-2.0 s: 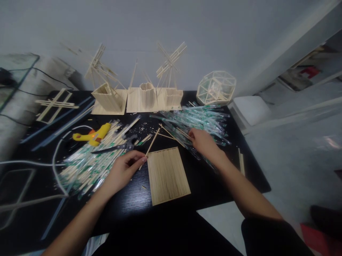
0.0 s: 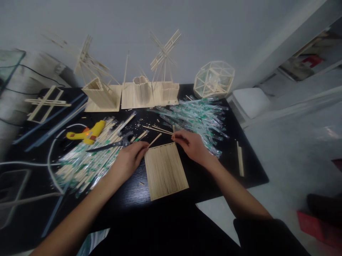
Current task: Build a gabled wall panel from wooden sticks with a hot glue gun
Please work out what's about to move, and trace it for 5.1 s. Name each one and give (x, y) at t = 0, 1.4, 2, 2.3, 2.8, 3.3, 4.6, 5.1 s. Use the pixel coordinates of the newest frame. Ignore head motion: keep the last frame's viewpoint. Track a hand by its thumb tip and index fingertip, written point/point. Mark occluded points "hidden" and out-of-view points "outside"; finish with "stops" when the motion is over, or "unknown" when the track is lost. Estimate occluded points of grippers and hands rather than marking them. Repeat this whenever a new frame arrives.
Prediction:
thin wooden stick: (174, 133) (158, 139) (152, 128) (169, 136) (171, 139) (169, 139) hidden hidden
left hand: (148, 149)/(149, 147) (147, 149)/(149, 147) (146, 149)/(149, 146) (147, 149)/(149, 146) (147, 149)/(149, 146) (147, 149)/(150, 146) (148, 150)/(151, 149) (143, 127)/(147, 126)
right hand: (174, 139)/(172, 140) (159, 143)/(153, 129) (159, 129)/(144, 121) (171, 131)/(162, 122) (170, 134)/(163, 132) (168, 135)/(161, 134) (163, 140)/(160, 139) (164, 142)/(160, 142)

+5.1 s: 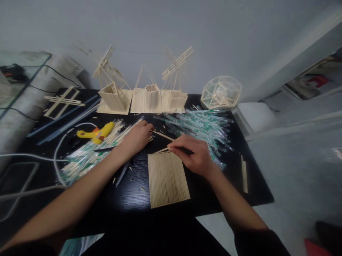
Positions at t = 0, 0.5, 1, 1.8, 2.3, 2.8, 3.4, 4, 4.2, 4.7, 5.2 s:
thin wooden stick: (160, 151) (161, 149) (161, 149) (166, 147) (163, 148) (163, 148) (164, 149) (164, 148) (164, 147) (164, 148) (161, 151)
thin wooden stick: (162, 135) (165, 134) (140, 144) (172, 152) (168, 149) (168, 149) (168, 150) (168, 149) (168, 149) (171, 150) (169, 170)
left hand: (150, 131)/(154, 131) (152, 131)/(152, 133) (135, 138)/(132, 136) (173, 153)/(172, 151) (169, 153)/(166, 152) (169, 153)/(166, 154) (168, 154)/(167, 152) (168, 152)/(165, 154) (168, 153)/(166, 154) (171, 154)/(167, 154) (169, 174)/(159, 182)

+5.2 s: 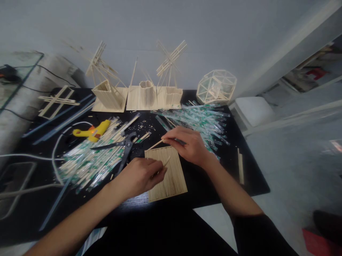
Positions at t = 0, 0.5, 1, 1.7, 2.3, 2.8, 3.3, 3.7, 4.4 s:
thin wooden stick: (165, 164) (137, 182) (137, 174) stops
yellow hot glue gun: (97, 132) (97, 132) (97, 132) (95, 133) (81, 136) (120, 155) (126, 153) (125, 156) (129, 161)
left hand: (164, 168)/(155, 176) (142, 173)/(135, 181) (143, 166)/(137, 175) (86, 135)/(97, 127) (90, 140)/(84, 141) (126, 160)/(120, 166) (132, 157)/(116, 169) (131, 160)/(124, 166) (135, 166)/(131, 168)

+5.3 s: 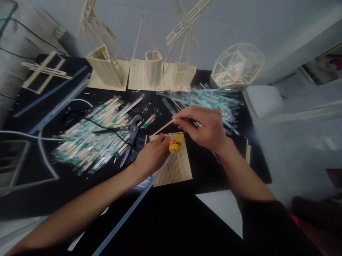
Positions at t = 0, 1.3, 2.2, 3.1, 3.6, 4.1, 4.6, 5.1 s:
thin wooden stick: (163, 128) (162, 128) (163, 128) (163, 128) (166, 130) (174, 130) (171, 129) (172, 126)
yellow hot glue gun: (175, 144) (165, 152) (116, 122) (113, 116) stops
left hand: (170, 147)/(168, 146) (163, 156)/(159, 157) (115, 132)/(113, 122) (151, 126)/(156, 123) (169, 126)/(168, 130) (172, 130)/(168, 132) (171, 129)/(165, 130) (169, 130)/(165, 131)
right hand: (177, 120)/(174, 122) (176, 121)/(173, 123) (177, 122)/(175, 123) (177, 123)/(175, 125) (176, 123)/(175, 126) (178, 128)/(180, 127) (177, 125)/(176, 124) (177, 124)/(176, 124)

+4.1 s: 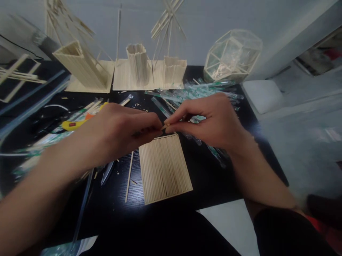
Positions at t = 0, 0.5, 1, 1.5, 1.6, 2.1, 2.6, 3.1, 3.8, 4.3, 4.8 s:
left hand: (158, 132)/(155, 135) (156, 131)/(150, 133) (155, 132)/(151, 134) (154, 131)/(150, 135) stops

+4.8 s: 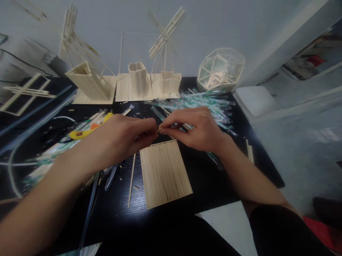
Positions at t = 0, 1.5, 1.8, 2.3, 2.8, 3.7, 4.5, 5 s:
left hand: (153, 136)/(150, 140) (153, 137)/(148, 141) (154, 136)/(148, 141) (154, 137)/(148, 141) (154, 136)/(148, 140) (153, 137)/(149, 141) (152, 136)/(148, 141) (155, 133)/(155, 131)

